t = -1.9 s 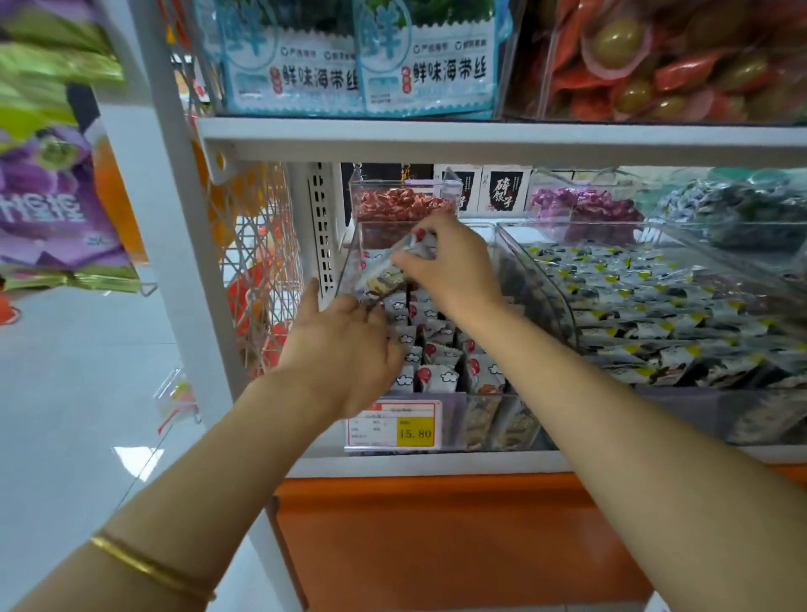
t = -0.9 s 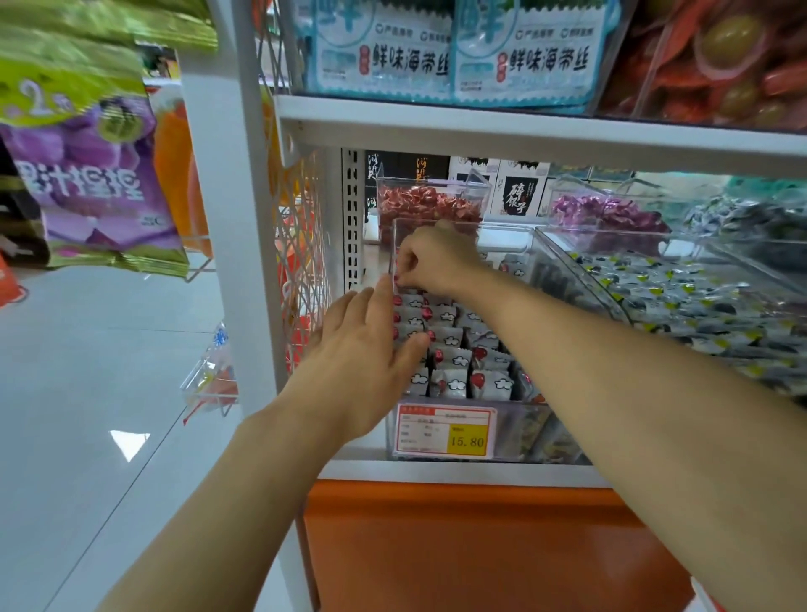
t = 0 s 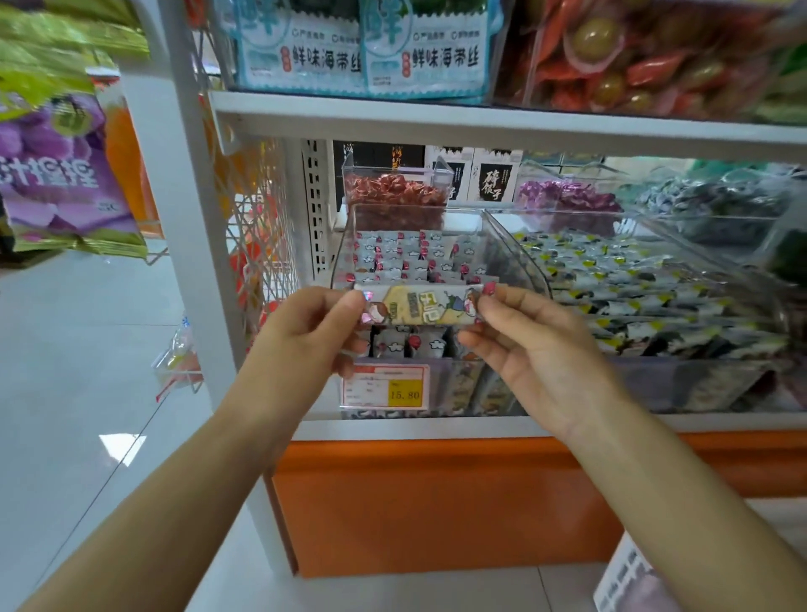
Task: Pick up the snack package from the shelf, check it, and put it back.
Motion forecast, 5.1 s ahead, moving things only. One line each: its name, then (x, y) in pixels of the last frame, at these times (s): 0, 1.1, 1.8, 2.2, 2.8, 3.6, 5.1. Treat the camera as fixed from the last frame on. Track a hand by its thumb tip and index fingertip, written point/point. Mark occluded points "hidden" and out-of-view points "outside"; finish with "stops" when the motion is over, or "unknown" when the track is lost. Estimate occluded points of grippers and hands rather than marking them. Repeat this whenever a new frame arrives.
white and yellow cartoon snack packet: (421, 304) (411, 308) (418, 318) (431, 341) (406, 357) (420, 259) hidden
left hand: (355, 289)/(366, 314) (344, 290)/(348, 315) (378, 321)/(383, 284) (411, 341)/(403, 316) (371, 321)/(380, 340) (372, 271)/(342, 215) (345, 259)/(330, 218)
right hand: (480, 305)/(473, 298) (475, 315)/(467, 298) (461, 301)/(457, 278) (463, 309)/(460, 330) (440, 323)/(432, 339) (445, 254)/(460, 242) (428, 188)/(429, 189)

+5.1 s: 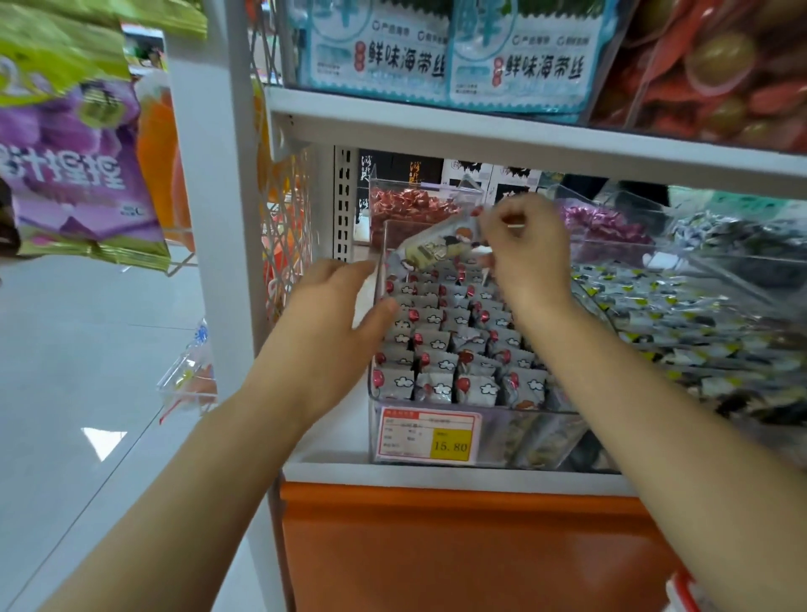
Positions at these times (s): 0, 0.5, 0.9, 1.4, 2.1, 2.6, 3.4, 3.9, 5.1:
white and yellow cartoon snack packet: (438, 245) (499, 334) (499, 328) (508, 338) (513, 372) (485, 394) (507, 370) (488, 352) hidden
left hand: (393, 286)/(376, 238) (426, 311)/(440, 338) (418, 300)/(426, 339) (441, 315)/(453, 330) (477, 367)/(490, 337) (469, 353)/(439, 378) (488, 370)/(494, 339) (447, 319)/(422, 369) (430, 330)/(395, 256)
right hand: (486, 212)/(486, 212) (570, 327)/(566, 335) (570, 340)/(556, 339) (571, 335)/(570, 340) (541, 342)/(543, 354) (520, 356)/(522, 375) (535, 346)/(522, 364) (544, 344)/(524, 359) (415, 241)/(402, 243)

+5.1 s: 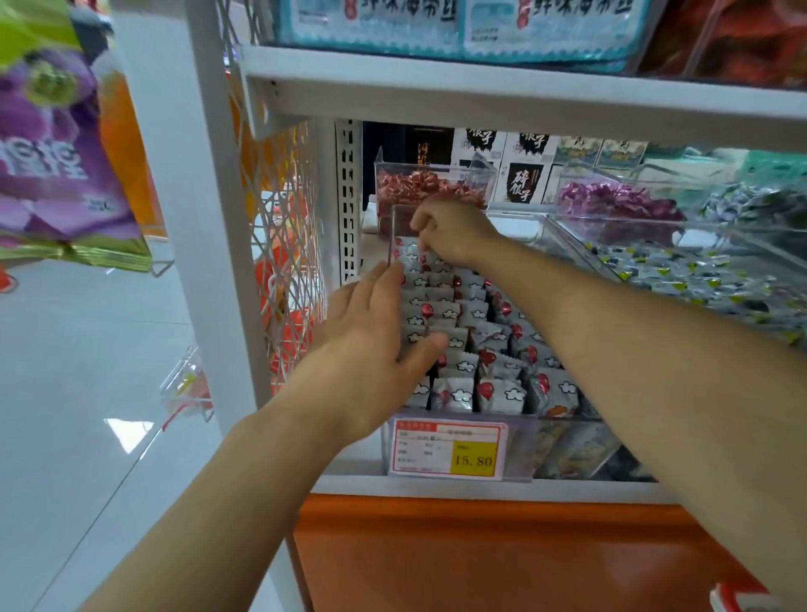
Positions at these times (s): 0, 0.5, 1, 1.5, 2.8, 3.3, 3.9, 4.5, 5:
white and yellow cartoon snack packet: (410, 251) (420, 231) (520, 327) (521, 339) (534, 377) (528, 397) (523, 336) (522, 218) (485, 217)
left hand: (445, 327)/(403, 245) (443, 323)/(402, 240) (451, 312)/(437, 282) (443, 314)/(470, 346) (470, 366)/(487, 325) (478, 349)/(473, 381) (463, 333)/(475, 349) (490, 266)/(435, 246) (484, 266)/(428, 258)
right hand: (425, 226)/(411, 229) (432, 183)/(437, 190) (587, 307)/(574, 317) (615, 363)/(579, 345) (584, 348)/(576, 365) (578, 352)/(578, 386) (570, 368)/(568, 303) (529, 197)/(548, 206) (491, 198)/(506, 207)

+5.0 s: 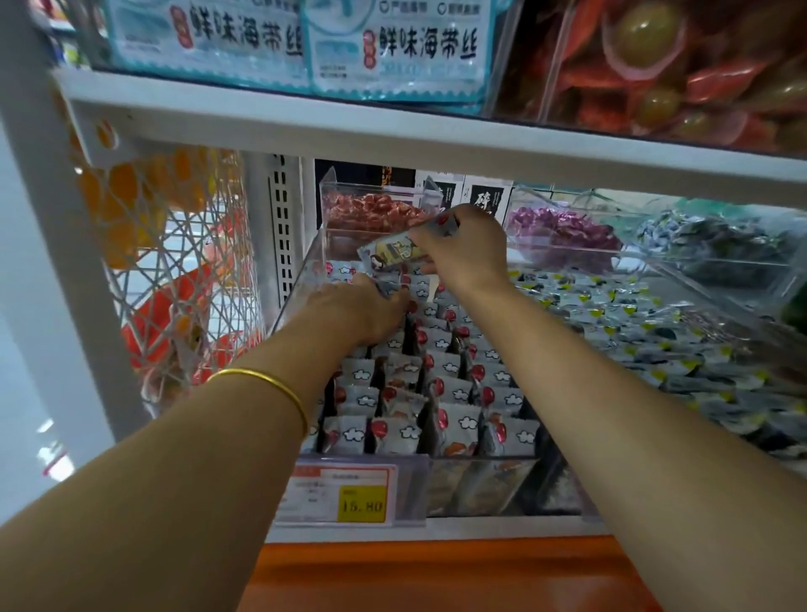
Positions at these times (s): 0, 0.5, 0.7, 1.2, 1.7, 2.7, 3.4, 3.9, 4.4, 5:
white and yellow cartoon snack packet: (403, 245) (344, 261) hidden hidden hidden hidden hidden hidden hidden hidden
white and yellow cartoon snack packet: hidden hidden hidden (338, 273) (345, 233) (380, 375) (396, 395) (390, 431) (382, 433) (448, 323)
left hand: (408, 292)/(357, 283) (408, 307)/(370, 297) (356, 311)/(333, 257) (340, 318)/(310, 256) (327, 300)/(301, 243) (278, 354)/(311, 372) (323, 401)/(350, 340) (337, 401)/(341, 413) (317, 383)/(317, 431) (361, 308)/(376, 294)
right hand: (408, 226)/(425, 235) (329, 253)/(343, 233) (320, 274)/(333, 286) (344, 251)/(345, 252) (378, 196)/(377, 203) (487, 389)/(462, 380) (461, 378)/(444, 380) (451, 379)/(441, 398) (457, 376)/(428, 404) (483, 317)/(485, 303)

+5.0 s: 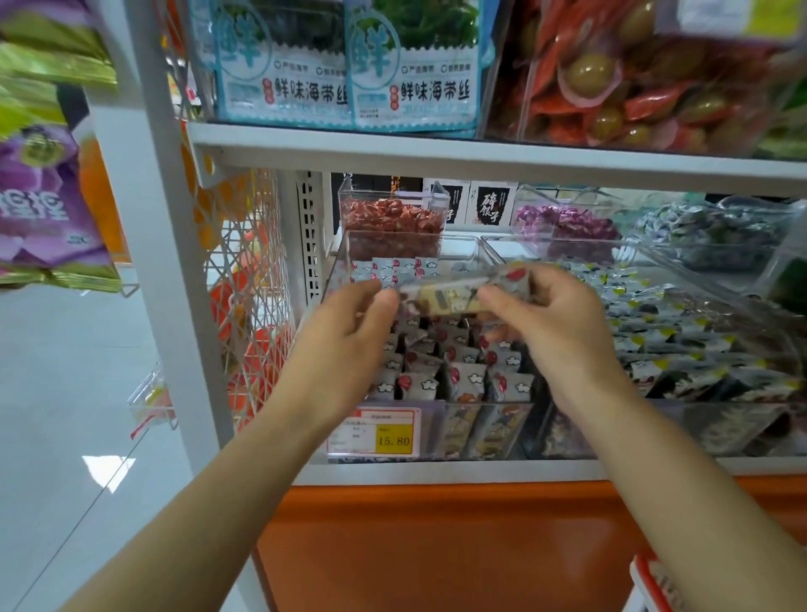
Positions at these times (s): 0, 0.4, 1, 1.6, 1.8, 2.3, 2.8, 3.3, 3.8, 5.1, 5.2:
white and yellow cartoon snack packet: (456, 294) (463, 231) (391, 226) hidden hidden hidden hidden hidden hidden hidden hidden
white and yellow cartoon snack packet: (381, 386) (381, 386) (381, 386) (381, 386) (381, 386) (376, 386) (422, 317) (401, 333) (410, 337) (418, 385) (412, 387)
left hand: (391, 282)/(400, 276) (418, 253)/(394, 265) (391, 275)/(385, 282) (372, 293)/(359, 252) (351, 310)/(337, 255) (359, 395)/(357, 331) (364, 356)/(359, 308) (332, 324)/(358, 340) (328, 332)/(357, 354) (378, 354)/(371, 381) (370, 348)/(364, 380)
right hand: (484, 290)/(485, 277) (472, 216)/(484, 215) (401, 210)/(408, 203) (392, 232)/(375, 233) (411, 277)/(385, 268) (363, 366)/(367, 362) (496, 278)/(478, 286) (467, 319)/(467, 329) (484, 323)/(477, 329) (452, 336)/(440, 359) (449, 338)/(438, 361)

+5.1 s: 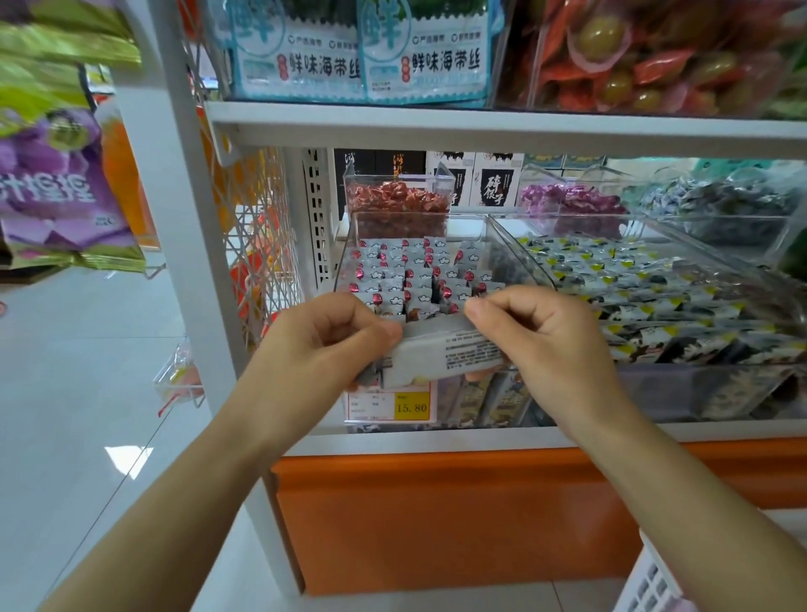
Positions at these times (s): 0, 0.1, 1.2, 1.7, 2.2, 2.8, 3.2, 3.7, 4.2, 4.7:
white and yellow cartoon snack packet: (435, 350) (430, 352) (461, 313) (393, 342) (390, 355) (390, 355) (390, 355) (390, 355) (390, 355) hidden
white and yellow cartoon snack packet: hidden hidden hidden hidden (392, 335) (441, 266) (422, 302) (421, 295) (422, 316) (429, 335)
left hand: (396, 322)/(390, 348) (388, 317)/(383, 348) (412, 359)/(398, 336) (398, 358)/(374, 316) (394, 360)/(394, 312) (390, 322)/(375, 283) (369, 301)/(367, 307) (354, 300)/(354, 302) (380, 315)/(370, 299) (401, 316)/(393, 310)
right hand: (467, 304)/(455, 326) (463, 305)/(454, 328) (480, 288)/(490, 267) (368, 346)/(379, 313) (375, 330)/(387, 325) (494, 251)/(486, 256) (485, 293)/(471, 292) (486, 285)/(468, 287) (451, 306)/(448, 293) (451, 299)/(454, 315)

